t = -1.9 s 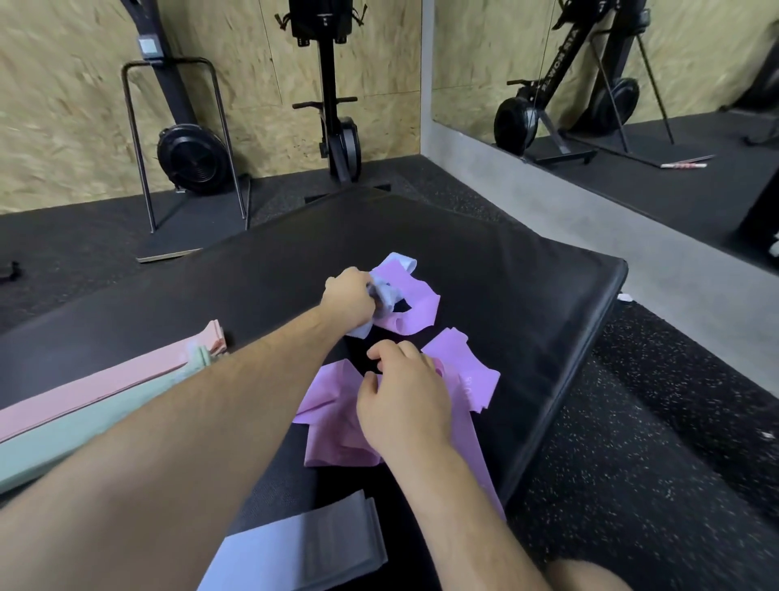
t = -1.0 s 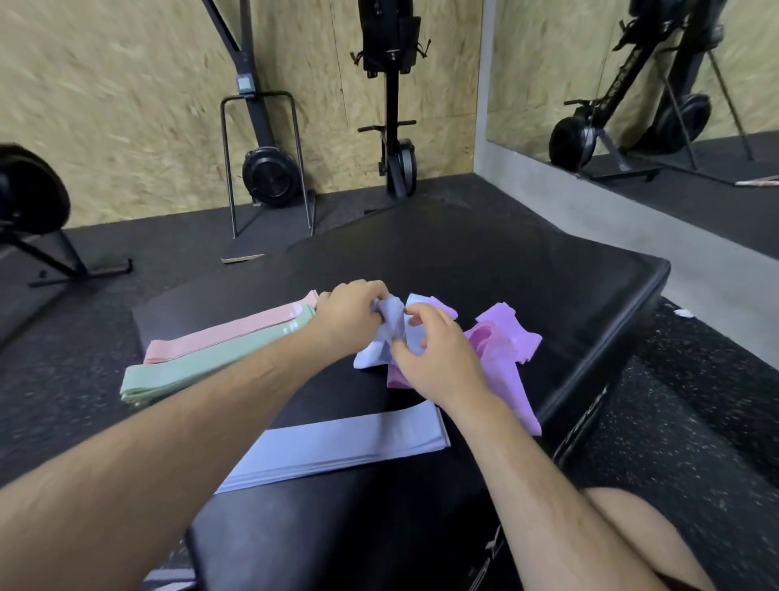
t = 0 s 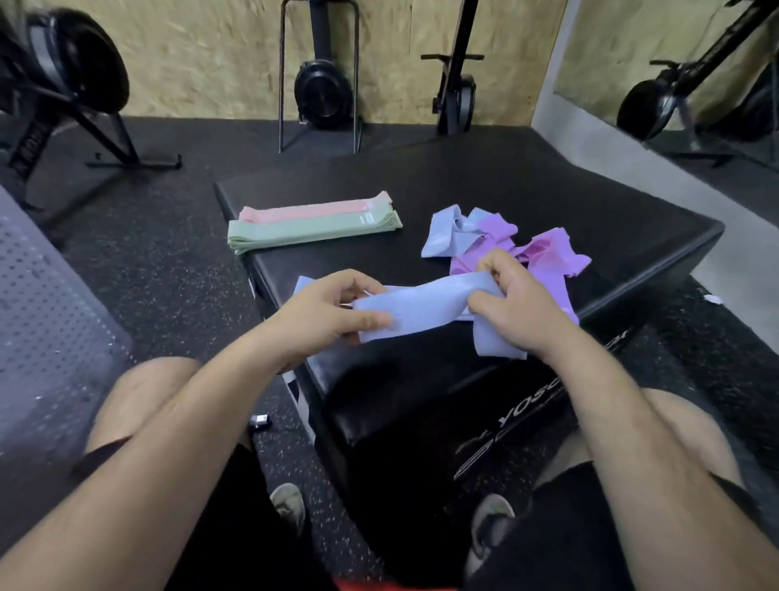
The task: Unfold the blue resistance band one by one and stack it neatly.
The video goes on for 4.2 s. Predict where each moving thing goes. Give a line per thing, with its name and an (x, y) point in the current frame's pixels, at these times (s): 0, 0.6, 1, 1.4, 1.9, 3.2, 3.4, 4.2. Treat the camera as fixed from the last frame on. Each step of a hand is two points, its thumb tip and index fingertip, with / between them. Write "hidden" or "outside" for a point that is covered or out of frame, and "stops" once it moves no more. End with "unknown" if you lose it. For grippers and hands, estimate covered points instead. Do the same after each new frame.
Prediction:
blue resistance band: (436, 302) (405, 318) (388, 319) (399, 316) (408, 319) (395, 285) (395, 287) (406, 286)
left hand: (389, 322)/(384, 301) (368, 317)/(369, 302) (367, 312)/(371, 287) (340, 285)/(341, 277) (324, 280)/(323, 275) (309, 281)/(308, 274) (311, 284)/(307, 278) (400, 314)/(403, 284)
right hand: (472, 299)/(484, 291) (428, 333)/(407, 284) (380, 314)/(372, 309) (403, 325)/(404, 321) (469, 336)/(464, 332) (489, 285)/(488, 274) (491, 289)/(486, 275) (418, 315)/(415, 286)

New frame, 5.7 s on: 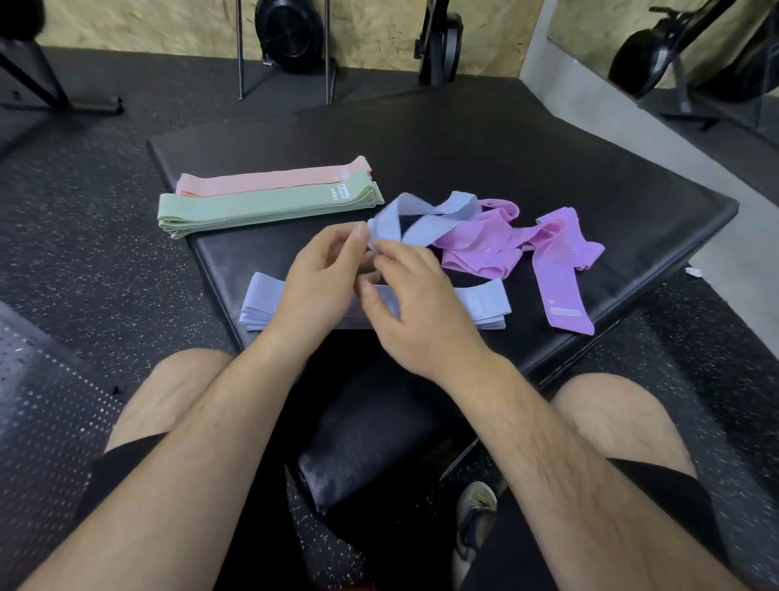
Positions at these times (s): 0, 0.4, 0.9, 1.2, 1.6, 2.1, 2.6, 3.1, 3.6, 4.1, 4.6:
blue resistance band: (416, 219) (409, 220) (368, 255) (380, 254) (375, 249) (362, 226) (376, 251) (378, 303) (378, 301) (380, 302) (366, 306)
stack of blue resistance bands: (380, 311) (380, 311) (380, 311) (380, 311) (380, 311) (380, 311) (380, 311) (380, 311) (379, 334) (381, 323) (365, 318)
left hand: (361, 231)/(373, 232) (338, 253)/(355, 239) (351, 250)/(344, 231) (347, 246)/(353, 243) (338, 242)/(342, 238) (265, 212)/(263, 211) (253, 231)/(235, 214) (260, 286)/(268, 270) (269, 287)/(258, 304) (260, 283)/(262, 277) (233, 305)/(239, 291)
right hand: (366, 283)/(367, 266) (378, 268)/(362, 235) (388, 249)/(376, 246) (386, 256)/(389, 248) (391, 257)/(391, 253) (461, 238)/(463, 238) (506, 242)/(515, 218) (492, 295)/(494, 282) (482, 305)/(494, 314) (486, 302)/(488, 288) (481, 303)/(485, 285)

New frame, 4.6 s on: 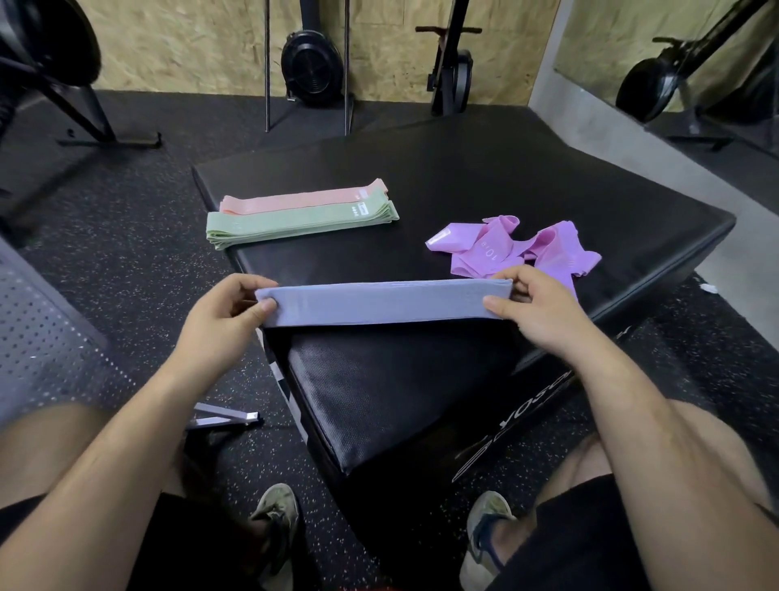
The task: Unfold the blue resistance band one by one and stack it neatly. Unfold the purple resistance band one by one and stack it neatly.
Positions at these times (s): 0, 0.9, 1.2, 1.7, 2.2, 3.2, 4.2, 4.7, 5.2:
blue resistance band: (383, 303) (317, 229) (311, 233) (312, 236) (325, 237) stops
stack of blue resistance bands: (383, 306) (320, 239) (312, 240) (312, 240) (328, 241) stops
purple resistance band: (487, 253) (487, 253) (487, 253) (487, 253) (487, 253) (487, 242) (385, 279) (407, 268) (411, 291)
left hand: (269, 303)/(276, 290) (236, 240)/(229, 237) (239, 242)/(233, 235) (258, 252)/(242, 247) (388, 269)/(379, 255) (438, 285)/(441, 275) (349, 268)/(362, 266) (328, 258)/(340, 257) (311, 274)/(321, 271)
right hand: (485, 303)/(489, 286) (404, 226)/(415, 212) (386, 243)/(388, 231) (390, 247)/(394, 233) (416, 291)/(424, 266) (473, 275)/(475, 274) (399, 290)/(419, 290) (435, 283)/(455, 282) (494, 306)/(498, 300)

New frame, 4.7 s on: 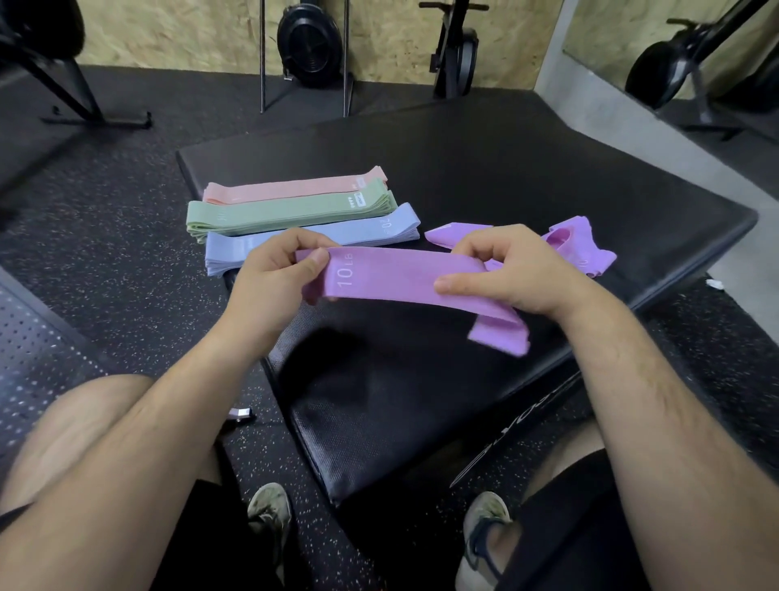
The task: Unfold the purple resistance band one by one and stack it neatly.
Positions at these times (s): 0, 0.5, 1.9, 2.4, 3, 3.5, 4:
purple resistance band: (408, 277) (407, 298) (405, 308) stops
purple resistance band: (460, 235) (460, 235) (454, 231) (472, 242) (466, 248) (422, 265) (422, 280)
left hand: (319, 257)/(333, 256) (301, 273)/(312, 270) (391, 276)/(399, 274) (408, 271)/(418, 262) (424, 255)/(430, 257) (415, 234)/(415, 242) (409, 275)/(411, 239)
right hand: (438, 288)/(461, 287) (502, 312)/(506, 304) (452, 244)/(443, 247) (479, 225)/(475, 213) (434, 254)/(439, 227) (426, 276)/(432, 273) (436, 258)/(420, 237)

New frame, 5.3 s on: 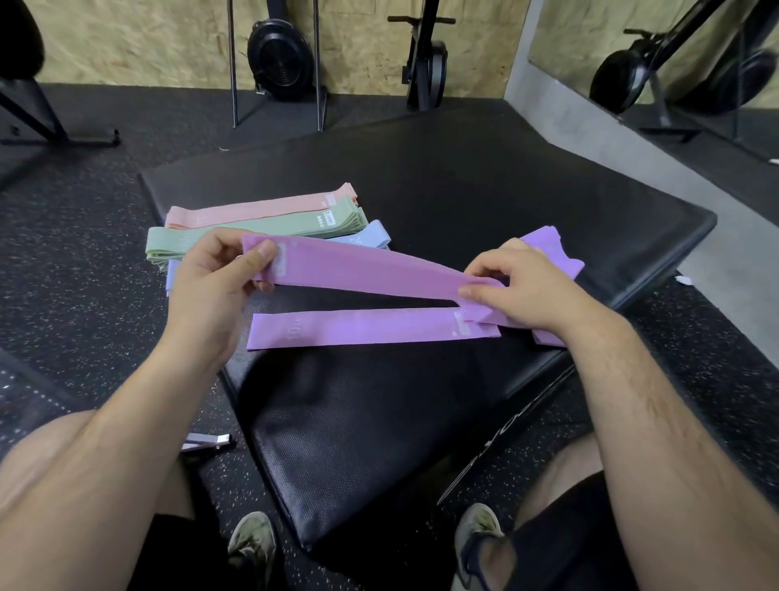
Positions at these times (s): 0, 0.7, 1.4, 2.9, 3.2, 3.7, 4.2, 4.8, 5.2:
purple resistance band: (371, 269) (381, 333) (371, 336) (385, 336) (385, 336) (385, 336) (385, 336) (385, 336) hidden
purple resistance band: (548, 336) (548, 336) (548, 336) (534, 277) (558, 299) (501, 298) (402, 307) (373, 328) (371, 337)
left hand: (271, 250)/(261, 247) (272, 304)/(270, 293) (257, 316)/(264, 298) (474, 311)/(473, 293) (520, 269)/(516, 269) (392, 247)/(390, 259) (280, 276)/(277, 284) (264, 297)/(260, 294) (260, 309)/(252, 300)
right hand: (460, 291)/(463, 290) (488, 308)/(480, 294) (481, 305)/(476, 290) (542, 269)/(517, 266) (534, 269)/(509, 274) (515, 303)/(527, 310) (508, 282)/(507, 276) (477, 292)/(483, 283) (469, 302)/(474, 295)

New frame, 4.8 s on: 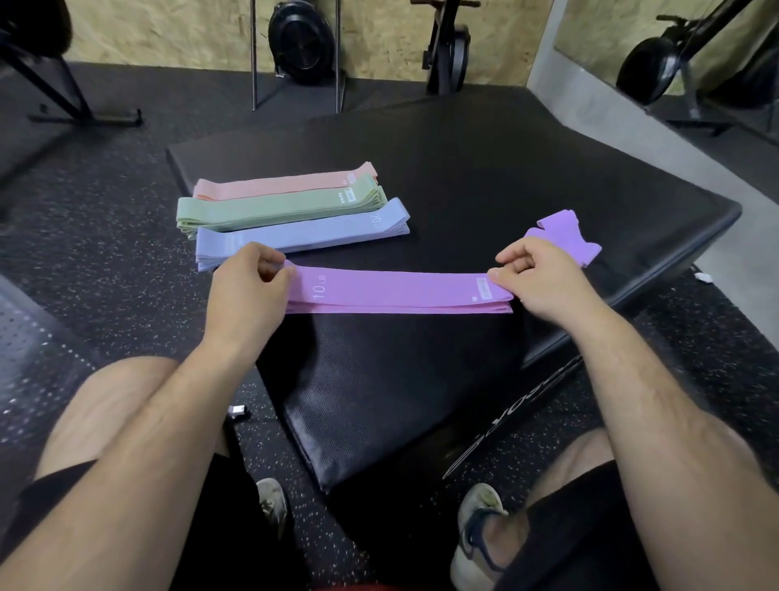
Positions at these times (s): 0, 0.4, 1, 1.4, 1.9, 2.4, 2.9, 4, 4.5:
purple resistance band: (396, 289) (393, 298) (449, 297) (528, 278) stops
purple resistance band: (566, 238) (566, 238) (566, 238) (566, 238) (564, 232) (568, 253) (562, 260) (543, 250) (539, 251)
left hand: (288, 265)/(283, 262) (283, 277)/(276, 268) (307, 276)/(306, 272) (495, 269)/(499, 262) (524, 267)/(529, 263) (534, 259)/(537, 251) (551, 253)/(548, 232) (519, 246)/(555, 206) (523, 234)/(544, 205)
right hand: (493, 269)/(499, 260) (485, 279)/(490, 272) (491, 284)/(487, 287) (562, 283)/(558, 278) (565, 277)/(559, 258) (587, 284)/(596, 304) (586, 276)/(574, 255) (559, 258)/(540, 239) (585, 226)/(575, 230)

